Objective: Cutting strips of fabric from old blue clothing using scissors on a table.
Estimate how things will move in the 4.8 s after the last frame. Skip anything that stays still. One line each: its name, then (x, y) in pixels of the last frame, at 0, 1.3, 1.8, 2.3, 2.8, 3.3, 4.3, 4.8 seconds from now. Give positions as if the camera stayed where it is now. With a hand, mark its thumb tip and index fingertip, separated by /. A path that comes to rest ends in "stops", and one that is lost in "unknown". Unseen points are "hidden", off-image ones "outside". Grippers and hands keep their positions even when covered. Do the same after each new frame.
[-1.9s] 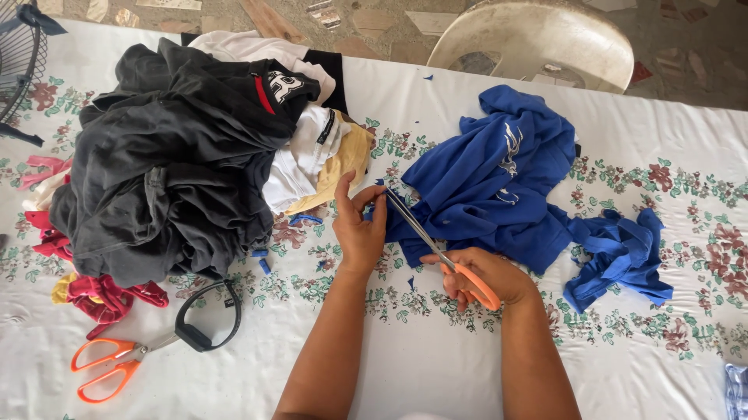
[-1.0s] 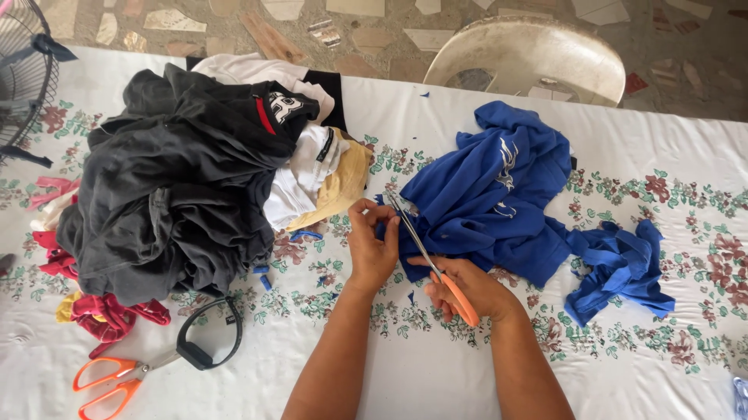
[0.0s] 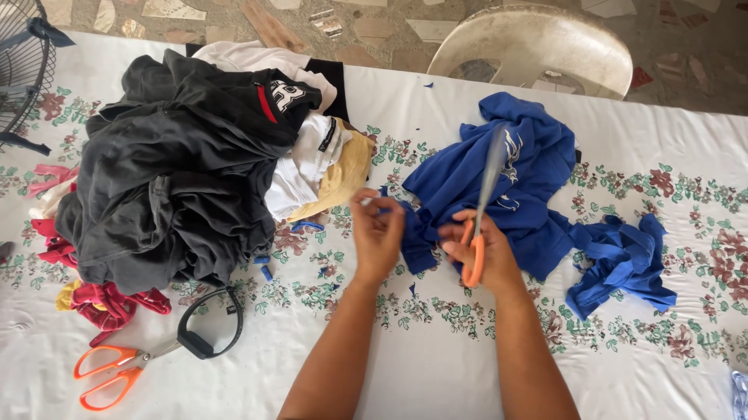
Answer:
orange-handled scissors: (477, 228) (495, 219) (558, 211) (560, 206) (512, 221) (470, 228) (487, 226) (480, 225)
left hand: (400, 212)/(376, 194) (434, 254)/(446, 221) (415, 226)/(417, 202) (387, 198)/(381, 185) (427, 215)/(422, 216) (436, 223)/(438, 215) (422, 227)/(420, 215) (436, 238)/(443, 223)
right hand: (449, 245)/(455, 218) (465, 241)/(472, 216) (524, 211)/(541, 200) (528, 213)/(542, 200) (476, 222)/(508, 198) (442, 231)/(466, 208) (452, 234)/(473, 222) (447, 241)/(464, 223)

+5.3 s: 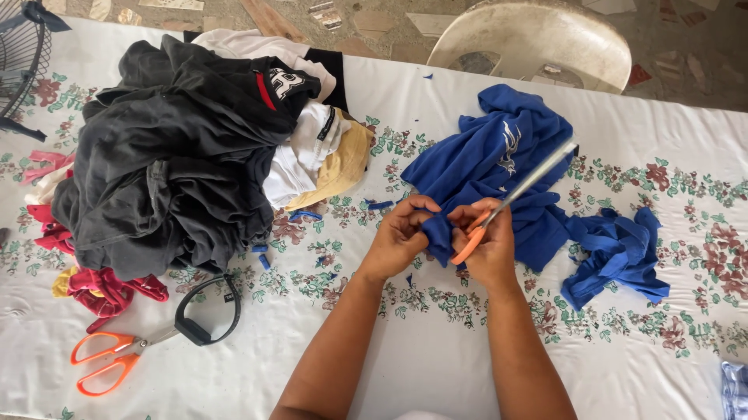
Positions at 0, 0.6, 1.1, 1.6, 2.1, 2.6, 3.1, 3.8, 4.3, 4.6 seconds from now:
orange-handled scissors: (496, 211) (498, 214) (480, 216) (487, 217) (450, 239) (430, 238) stops
left hand: (425, 239)/(437, 209) (430, 224)/(432, 219) (438, 225)/(430, 194) (436, 229)/(432, 225) (404, 207)/(403, 204) (387, 197)/(377, 189) (398, 198)/(382, 187) stops
right hand: (455, 231)/(477, 206) (465, 220)/(486, 207) (447, 231)/(462, 216) (449, 229)/(464, 207) (431, 256)/(429, 216) (402, 267)/(410, 215) (406, 270)/(415, 210) (410, 272)/(412, 226) (415, 264)/(414, 227) (418, 266)/(414, 230)

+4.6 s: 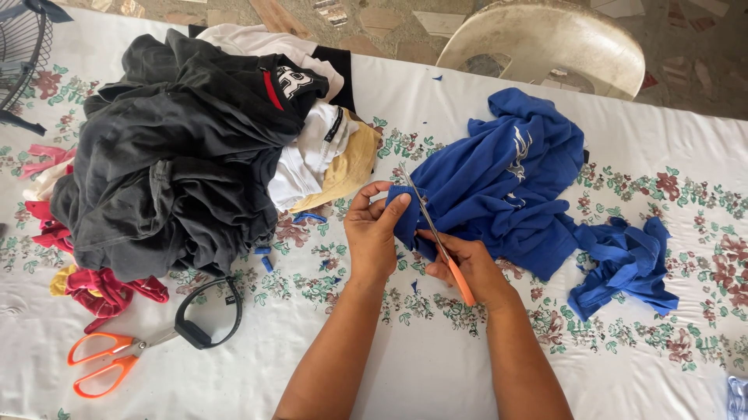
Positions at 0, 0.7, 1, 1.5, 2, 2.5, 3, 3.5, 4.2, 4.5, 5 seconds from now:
orange-handled scissors: (439, 243) (446, 242) (447, 244) (447, 244) (449, 247) (454, 246) (450, 251) (449, 252) (455, 253) (457, 254) (461, 257)
left hand: (404, 198)/(390, 184) (422, 208)/(406, 184) (418, 207)/(401, 179) (419, 207)/(409, 197) (416, 206)/(410, 200) (425, 230)/(421, 225) (417, 217)/(415, 215) (422, 220)/(422, 221) (415, 220)/(412, 215) (414, 223)/(411, 220) (413, 227)/(410, 224)
right hand: (425, 271)/(421, 233) (430, 279)/(429, 228) (433, 277)/(430, 231) (434, 284)/(427, 231) (436, 281)/(431, 235) (443, 280)/(435, 239) (443, 290)/(428, 239) (438, 294)/(428, 237) (448, 289)/(433, 246) (454, 294)/(437, 250) (463, 294)/(444, 258)

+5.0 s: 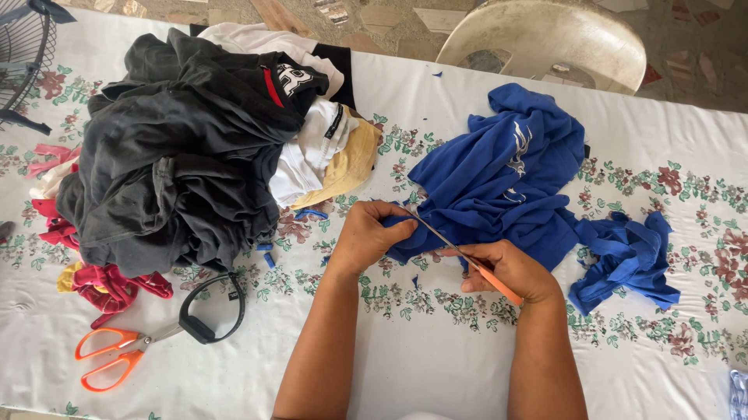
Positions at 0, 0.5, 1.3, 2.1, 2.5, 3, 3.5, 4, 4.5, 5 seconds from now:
orange-handled scissors: (462, 254) (465, 254) (496, 212) (505, 224) (507, 219) (502, 210) (513, 220) stops
left hand: (413, 224)/(410, 221) (413, 229)/(410, 227) (443, 212)/(450, 209) (452, 220)/(451, 209) (448, 216)/(456, 202) (454, 224)/(456, 200) (457, 228)/(462, 219) (452, 224)/(456, 213) (452, 224)/(451, 215) (457, 229)/(457, 219)
right hand: (464, 292)/(445, 255) (469, 296)/(451, 257) (461, 224)/(474, 197) (462, 224)/(498, 196) (469, 222)/(508, 187) (465, 224)/(490, 187) (464, 229)/(511, 182) (464, 224)/(493, 186) (466, 221)/(502, 189) (466, 222)/(501, 191)

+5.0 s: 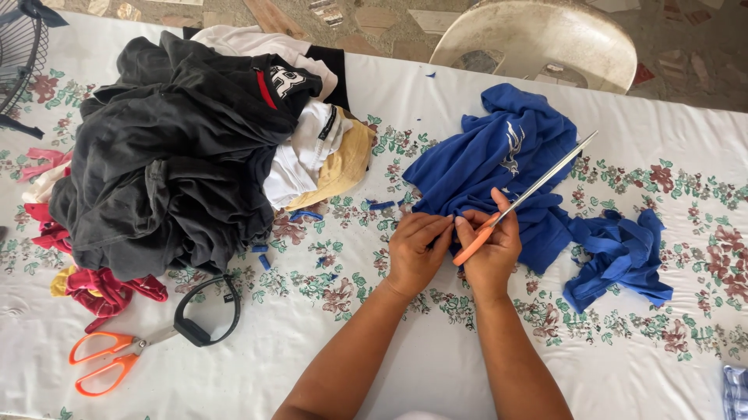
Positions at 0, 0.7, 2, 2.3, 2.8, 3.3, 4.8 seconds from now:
orange-handled scissors: (500, 217) (498, 215) (492, 212) (497, 214) (502, 222) (478, 233) (500, 209)
left hand: (449, 228)/(449, 218) (450, 227)/(450, 214) (444, 222)/(449, 215) (452, 233)/(447, 213) (443, 224)/(445, 218) (434, 213)/(437, 207) (458, 222)/(456, 220)
right hand: (459, 221)/(492, 191) (460, 221)/(491, 191) (455, 222)/(476, 194) (461, 218)/(480, 194) (457, 223)/(484, 195) (450, 225)/(469, 200) (467, 215)/(482, 196)

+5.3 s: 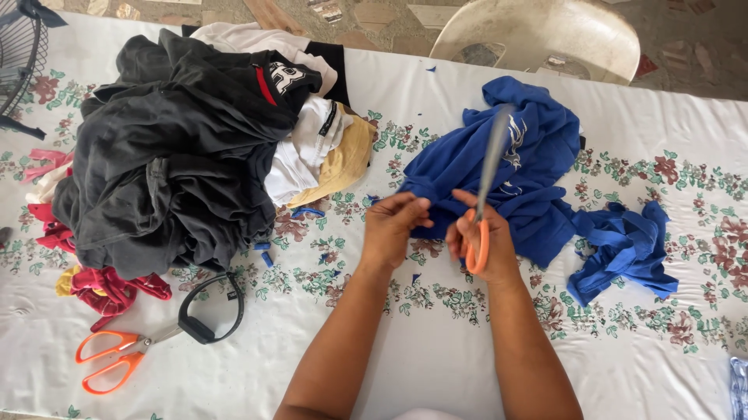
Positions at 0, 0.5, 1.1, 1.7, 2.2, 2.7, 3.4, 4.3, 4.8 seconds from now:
orange-handled scissors: (479, 213) (460, 240) (455, 236) (454, 236) (457, 238) (459, 236) (453, 236) (448, 245) (448, 248)
left hand: (421, 202)/(422, 197) (414, 197)/(412, 181) (420, 200)/(409, 177) (426, 204)/(409, 173) (424, 204)/(408, 168) (423, 202)/(416, 202) (424, 200)/(421, 200) (379, 185)/(375, 186) (383, 192)/(360, 173)
right hand: (462, 219)/(461, 196) (447, 274)/(440, 219) (446, 272)/(433, 224) (447, 276)/(433, 223) (444, 263)/(431, 233) (446, 258)/(435, 228) (440, 256)/(431, 226) (451, 279)/(426, 246) (446, 278)/(427, 230)

